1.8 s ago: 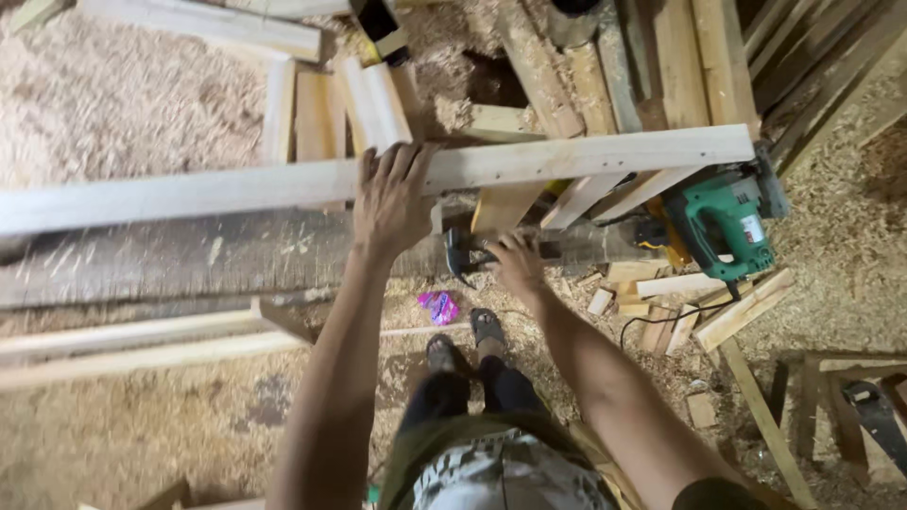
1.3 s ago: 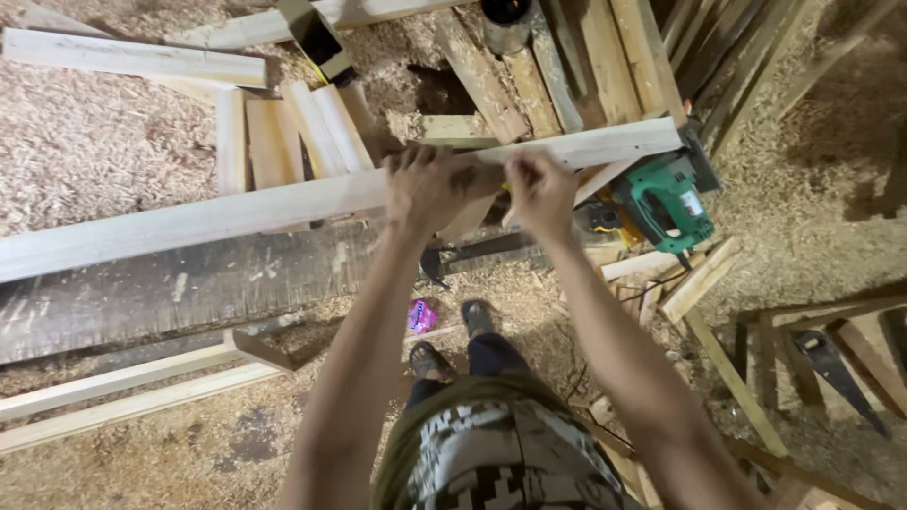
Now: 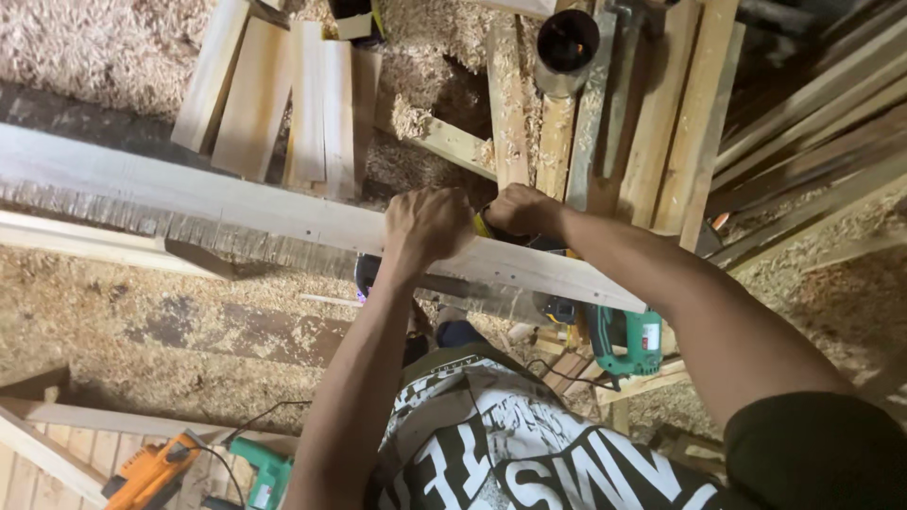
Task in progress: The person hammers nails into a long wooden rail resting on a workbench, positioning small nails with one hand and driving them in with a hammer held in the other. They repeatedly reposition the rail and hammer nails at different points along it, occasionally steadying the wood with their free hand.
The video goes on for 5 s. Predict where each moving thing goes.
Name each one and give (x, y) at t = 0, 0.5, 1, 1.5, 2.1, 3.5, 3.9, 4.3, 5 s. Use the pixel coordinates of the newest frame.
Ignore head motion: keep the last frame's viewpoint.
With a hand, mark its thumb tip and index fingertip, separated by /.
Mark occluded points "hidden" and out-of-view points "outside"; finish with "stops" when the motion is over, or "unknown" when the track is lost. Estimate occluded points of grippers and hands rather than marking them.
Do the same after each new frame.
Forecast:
claw hammer: (432, 283) (432, 283) (432, 283) (432, 283) (432, 283) (625, 298) (635, 297) (678, 322) (708, 330)
long pale wooden rail: (323, 222) (287, 194) (287, 194) (287, 194) (287, 194) (287, 194) (287, 194) (287, 194) (359, 181)
left hand: (449, 213)/(450, 229) (407, 137)/(436, 110) (444, 118)/(473, 146) (454, 116)/(476, 156) (495, 185)/(498, 175) (508, 189)/(512, 179) (582, 236)/(594, 228) (583, 233)/(587, 232) (585, 215)/(606, 200)
right hand: (497, 219)/(499, 219) (482, 166)/(476, 158) (462, 172)/(461, 158) (466, 154)/(467, 149) (491, 171)/(505, 178) (607, 290)/(620, 294) (618, 287)/(633, 285) (650, 310)/(661, 302) (656, 325)/(652, 315)

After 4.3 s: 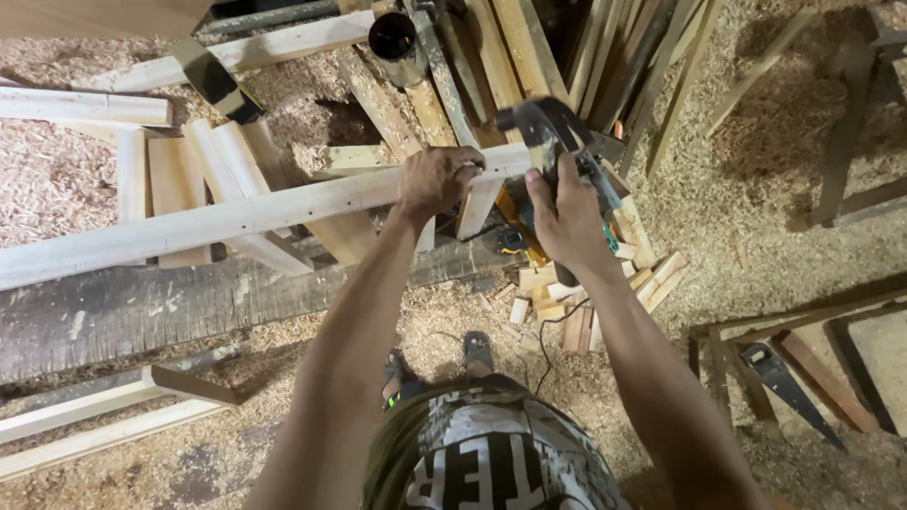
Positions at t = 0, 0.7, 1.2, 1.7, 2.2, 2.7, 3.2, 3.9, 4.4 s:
claw hammer: (547, 163) (553, 143) (512, 178) (534, 157) (466, 130) (334, 134) (310, 133) (339, 154) (259, 209)
long pale wooden rail: (283, 208) (276, 213) (279, 213) (288, 210) (182, 228) stops
small nail: hidden hidden hidden hidden hidden hidden hidden (233, 200) (262, 214)
left hand: (476, 169)/(480, 168) (468, 154)/(476, 134) (447, 141)/(459, 127) (434, 129)/(453, 118) (431, 127)/(435, 101) (273, 146)/(305, 118) (307, 142)/(323, 126) (255, 199)/(260, 190) (284, 205)/(293, 203)
right hand: (533, 174)/(543, 170) (533, 174)/(533, 174) (511, 177)/(524, 167) (524, 186)/(540, 183) (463, 142)/(470, 134) (335, 166)/(350, 140) (325, 154)/(328, 137) (334, 155)/(350, 151) (288, 203)/(313, 206)

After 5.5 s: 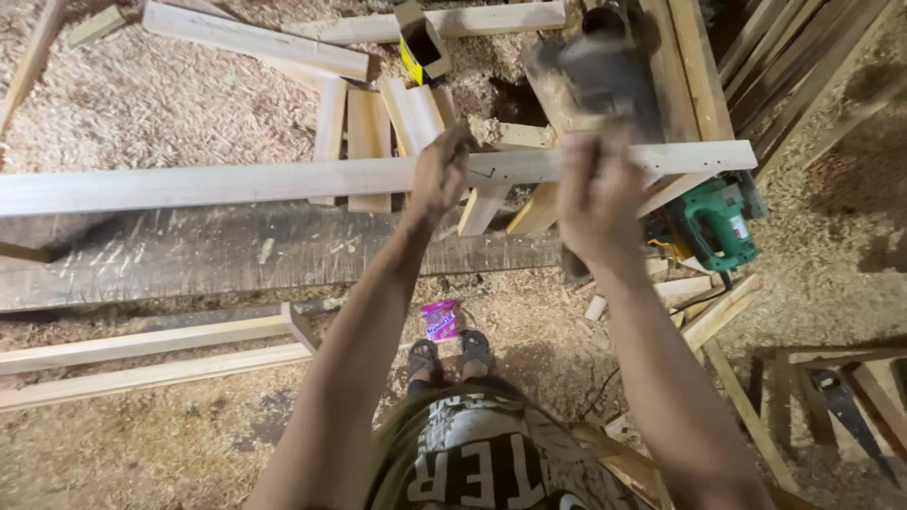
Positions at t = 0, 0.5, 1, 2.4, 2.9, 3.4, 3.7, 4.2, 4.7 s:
claw hammer: (598, 113) (630, 140) (514, 189) (472, 247) (455, 252) stops
long pale wooden rail: (377, 176) (376, 179) (385, 182) (404, 194) (356, 196) (376, 206) (373, 205) (384, 201) (398, 197)
short whitish wooden slat: (425, 119) (425, 119) (425, 119) (425, 119) (425, 119) (425, 119) (425, 119) (386, 136) (411, 134)
short wide tan plank: (446, 108) (446, 108) (446, 108) (446, 108) (446, 108) (434, 134) (439, 136) (436, 128) (436, 128)
left hand: (457, 145)/(473, 144) (453, 136)/(458, 126) (452, 145)/(469, 139) (423, 167)/(410, 180) (353, 165)/(343, 175) (353, 176)/(346, 187) (351, 176)/(342, 190) (347, 168)/(336, 184) (343, 163)/(336, 179)
right hand: (571, 147)/(568, 143) (578, 174)/(575, 150) (524, 186)/(532, 178) (430, 267)/(423, 237) (436, 177)/(447, 166) (373, 202)/(380, 189) (457, 178)/(468, 174) (381, 207)/(385, 197) (406, 200)/(412, 196)

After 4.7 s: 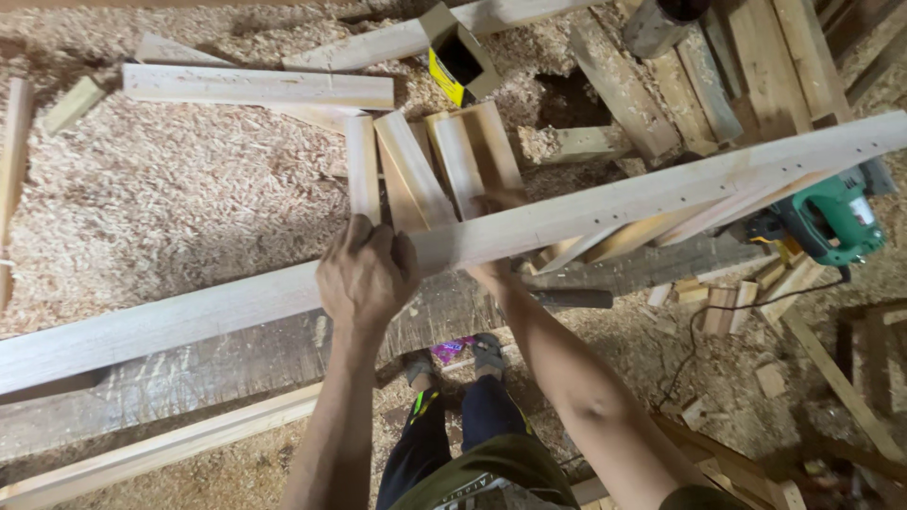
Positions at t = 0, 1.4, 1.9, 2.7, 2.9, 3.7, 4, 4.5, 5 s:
long pale wooden rail: (453, 245) (432, 221) (414, 225) (419, 237) (420, 238) (416, 237) (420, 235) (419, 237) (435, 238)
short whitish wooden slat: (459, 170) (519, 276) (512, 285) (512, 298) (520, 300) (512, 294) stops
left hand: (395, 232)/(388, 249) (403, 202)/(383, 222) (414, 211)/(390, 228) (494, 262)/(438, 220) (496, 261)/(441, 221) (504, 257)/(452, 214) (498, 255)/(451, 218) (493, 256)/(446, 220) (502, 260)/(451, 226)
right hand: (451, 230)/(457, 223) (528, 251)/(516, 247) (499, 261)/(493, 258) (507, 255)/(513, 203) (518, 261)/(526, 200) (515, 247)/(507, 224) stops

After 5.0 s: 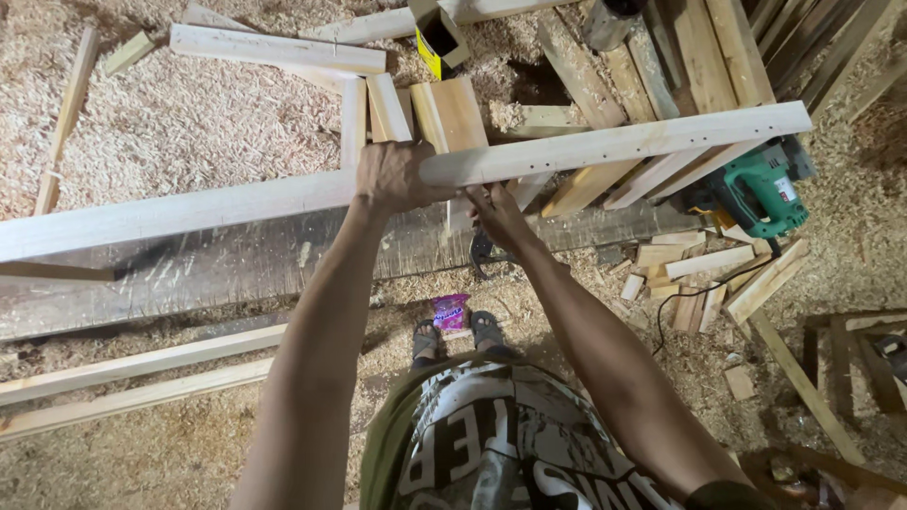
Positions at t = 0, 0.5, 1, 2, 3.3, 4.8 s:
claw hammer: (485, 251) (503, 255) (548, 205) (500, 125) (508, 127) (526, 166)
long pale wooden rail: (408, 177) (411, 182) (408, 180) (385, 178) stops
left hand: (461, 198)/(424, 172) (457, 201)/(423, 171) (467, 198)/(432, 169) (463, 132)/(457, 87) (468, 127)/(467, 122) (480, 161)/(486, 158)
right hand: (468, 185)/(472, 178) (519, 269)/(515, 239) (527, 227)/(528, 227) (464, 136)/(463, 129) (478, 124)/(491, 116) (519, 180)/(522, 172)

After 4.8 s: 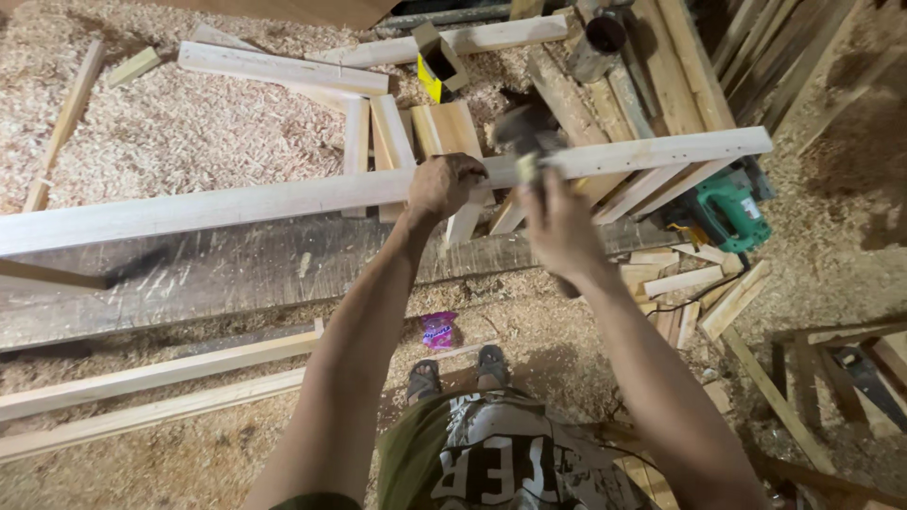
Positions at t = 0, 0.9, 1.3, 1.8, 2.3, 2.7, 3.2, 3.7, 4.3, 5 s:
claw hammer: (533, 173) (520, 181) (516, 180) (449, 260) (433, 245) (433, 234) (503, 229) (514, 186) (519, 199) (494, 130)
long pale wooden rail: (385, 187) (385, 187) (387, 186) (397, 184) (404, 182) (402, 182) (398, 185) (392, 188) (392, 189) (378, 193)
left hand: (478, 177)/(484, 174) (471, 183)/(471, 143) (464, 187)/(437, 166) (463, 199)/(441, 165) (463, 197)/(439, 167) (464, 198)/(441, 165) (473, 198)/(448, 173) (467, 199)/(445, 165) (471, 204)/(443, 170) (453, 160)/(446, 141)
right hand: (523, 189)/(523, 182) (514, 182)/(520, 177) (512, 189)/(514, 191) (449, 269)/(457, 273) (429, 247)/(438, 245) (427, 237)/(437, 240) (495, 246)/(498, 251) (512, 199)/(515, 198) (511, 205)/(520, 192) (462, 152)/(490, 129)

